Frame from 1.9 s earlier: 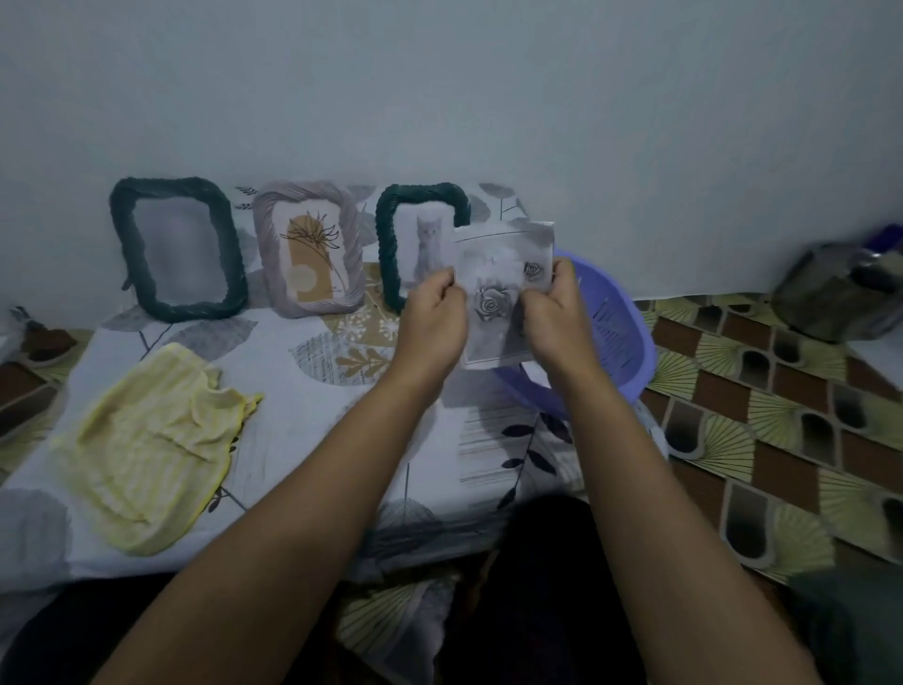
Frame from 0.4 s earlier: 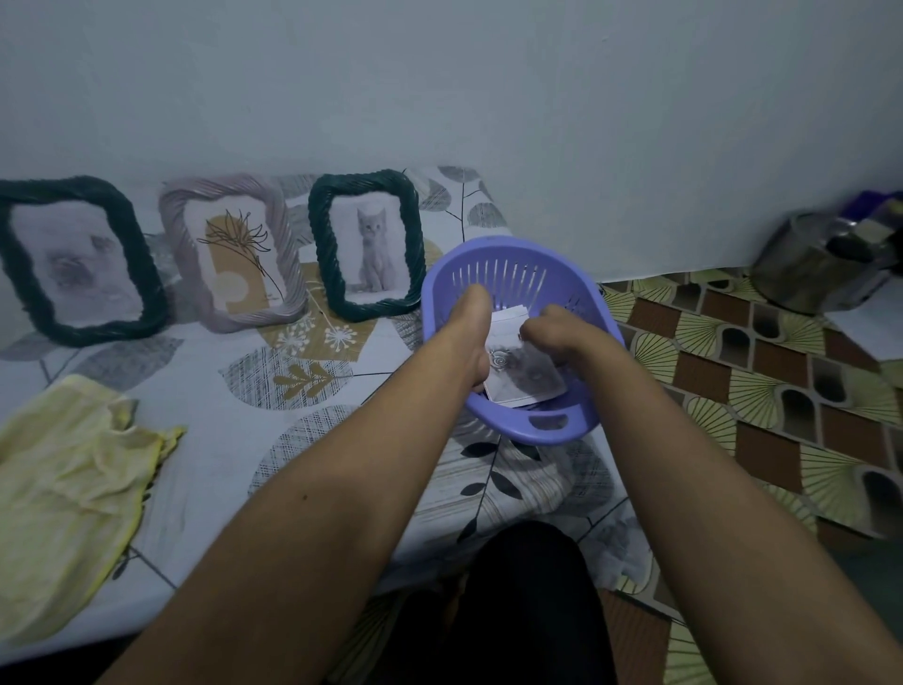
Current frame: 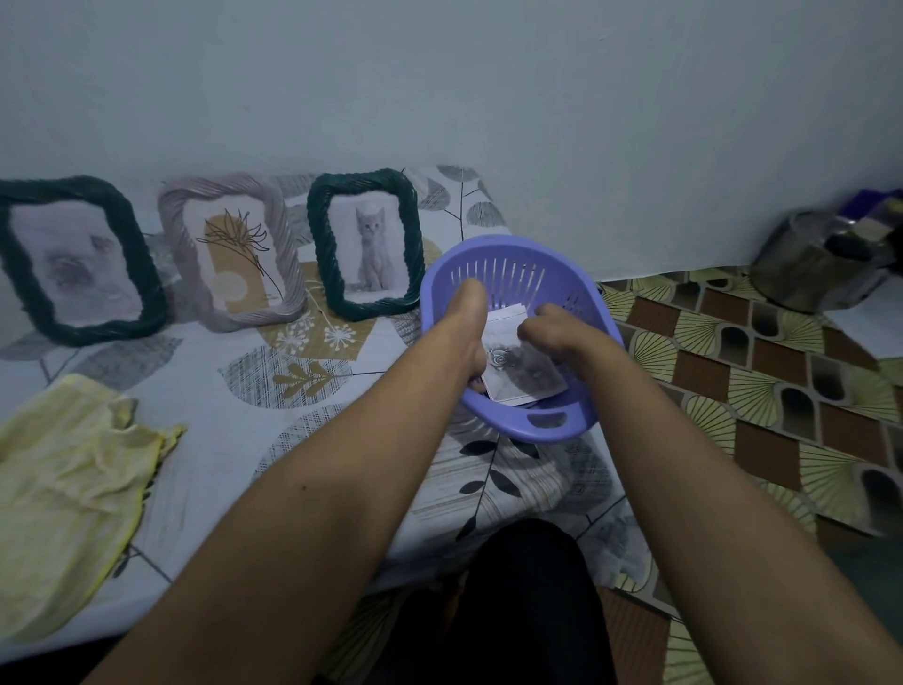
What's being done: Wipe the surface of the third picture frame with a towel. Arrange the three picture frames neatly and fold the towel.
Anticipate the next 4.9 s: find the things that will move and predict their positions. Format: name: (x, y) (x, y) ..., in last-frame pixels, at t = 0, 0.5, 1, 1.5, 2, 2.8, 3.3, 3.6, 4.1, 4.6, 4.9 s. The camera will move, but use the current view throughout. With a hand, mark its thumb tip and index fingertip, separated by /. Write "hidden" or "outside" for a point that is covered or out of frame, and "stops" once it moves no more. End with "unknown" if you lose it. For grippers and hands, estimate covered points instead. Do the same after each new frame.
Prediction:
stack of printed paper pictures: (516, 357) (499, 363) stops
yellow striped towel: (68, 497) (68, 497) (68, 497) (64, 484) (142, 481) (204, 477) (207, 453) (209, 449) (200, 449) (231, 441) (274, 426)
left hand: (481, 299)/(493, 307) (450, 272)/(463, 269) (243, 432)/(251, 427) (113, 474)/(93, 441) (130, 447)/(142, 444) (128, 452)/(86, 460) (103, 421)/(118, 429) (100, 431)/(118, 434) (85, 424)/(93, 435) (80, 376)/(110, 409) (146, 456)/(82, 345)
right hand: (526, 329)/(532, 318) (489, 299)/(482, 283) (230, 407)/(237, 390) (165, 484)/(171, 435) (208, 410)/(212, 427) (272, 441)/(304, 403) (256, 439)/(324, 461) (263, 459)/(287, 468) (256, 448)/(289, 433) (333, 333)/(318, 346) (354, 315)/(349, 320)

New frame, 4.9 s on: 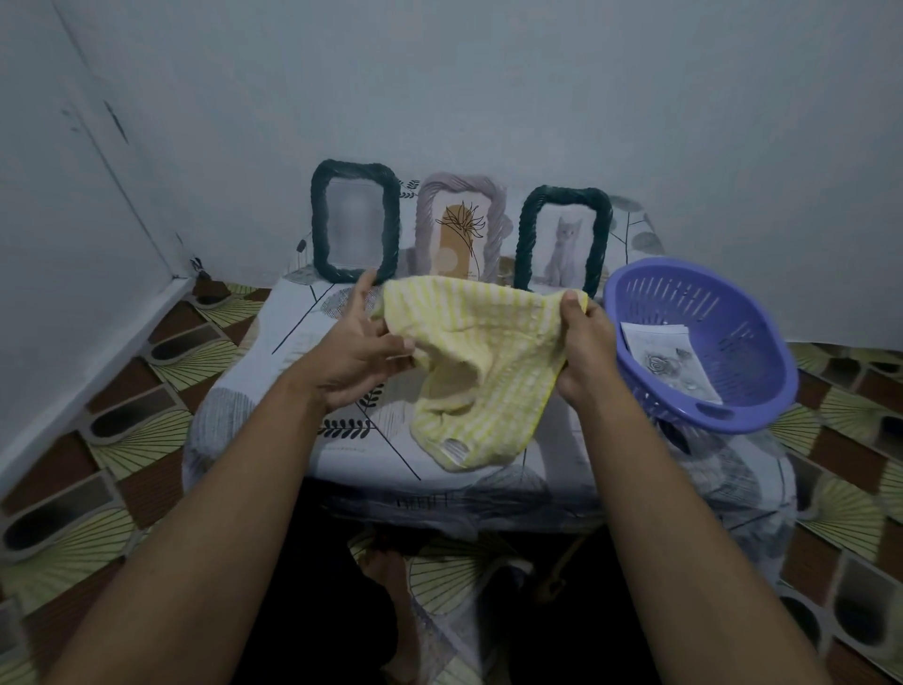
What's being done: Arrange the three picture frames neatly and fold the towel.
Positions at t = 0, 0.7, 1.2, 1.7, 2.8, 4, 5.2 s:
yellow striped towel: (483, 364) (461, 358) (431, 317) (446, 310) (440, 312) (439, 354) (436, 324)
left hand: (422, 353)/(385, 273) (355, 268)/(358, 255) (321, 229)/(331, 215) (331, 226)/(323, 222) (359, 216)/(348, 235) (437, 271)/(443, 260) (390, 285)/(387, 249)
right hand: (568, 293)/(555, 298) (550, 293)/(575, 273) (539, 270)/(554, 243) (562, 261)/(572, 249) (540, 257)/(545, 272) (504, 261)/(480, 247) (482, 282)/(498, 272)

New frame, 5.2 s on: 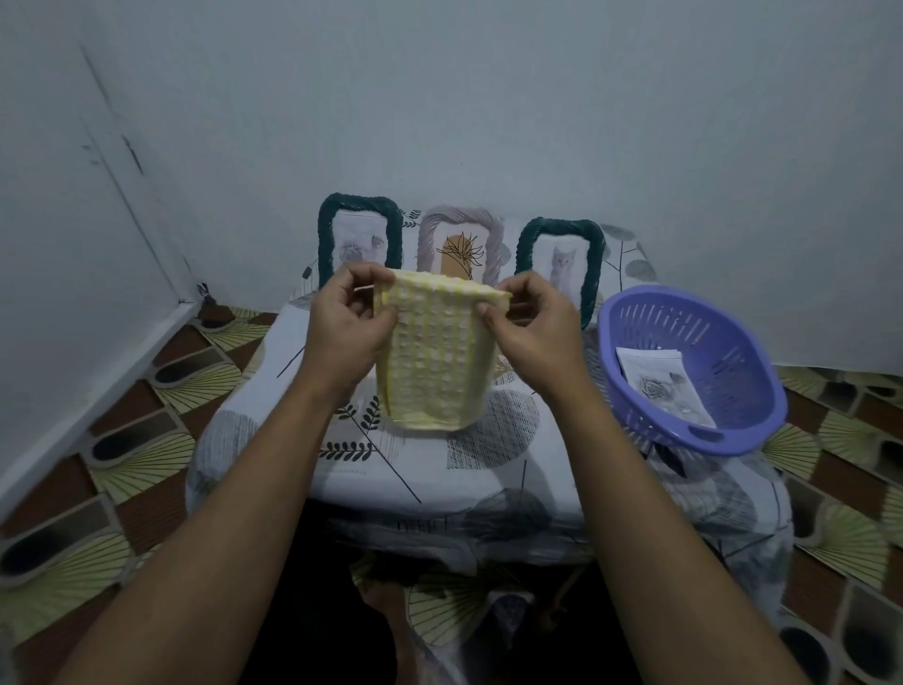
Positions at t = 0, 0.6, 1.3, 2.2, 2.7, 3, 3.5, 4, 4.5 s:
yellow striped towel: (437, 350) (446, 285) (442, 399) (441, 388) (424, 393) (421, 393) (429, 397) (430, 397) (406, 400)
left hand: (394, 312)/(391, 279) (400, 261)/(400, 250) (406, 399)/(412, 397) (413, 367)/(388, 358) (384, 373)/(363, 346) (388, 374)/(373, 344) (421, 382)/(412, 351) (411, 386)/(399, 356) (394, 399)/(390, 360)
right hand: (480, 309)/(495, 300) (489, 271)/(489, 253) (475, 398)/(482, 396) (472, 378)/(489, 375) (455, 377)/(455, 363) (457, 367)/(459, 354) (449, 379)/(461, 351) (455, 376)/(476, 371) (416, 362)/(414, 355)

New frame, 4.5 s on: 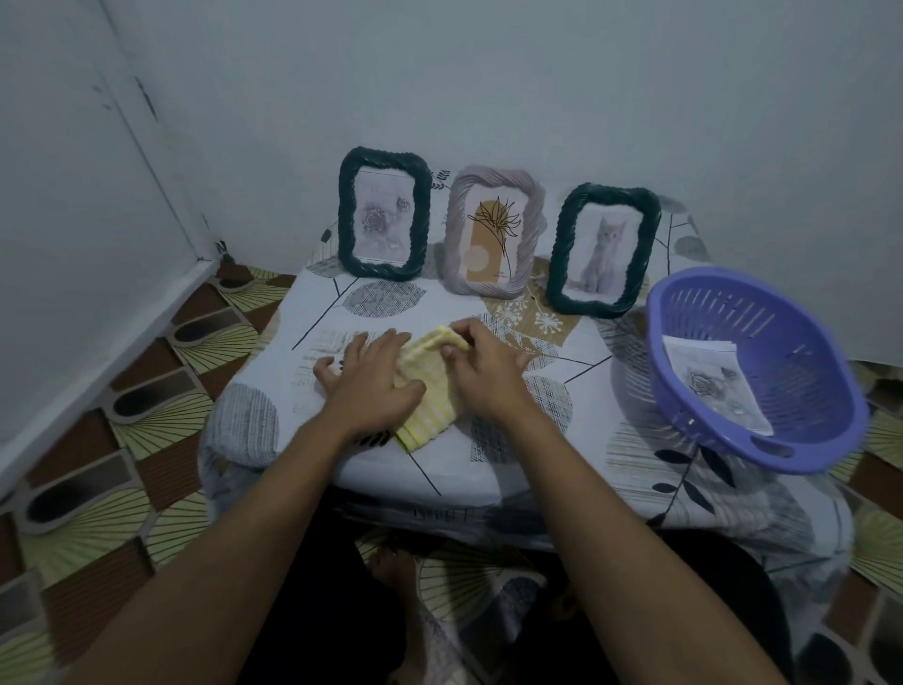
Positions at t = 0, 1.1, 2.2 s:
yellow striped towel: (429, 384) (330, 339) (319, 329)
left hand: (416, 383)/(413, 338) (312, 333)/(304, 294) (359, 321)/(345, 298)
right hand: (442, 344)/(440, 335) (422, 362)/(438, 330) (423, 362)/(436, 331)

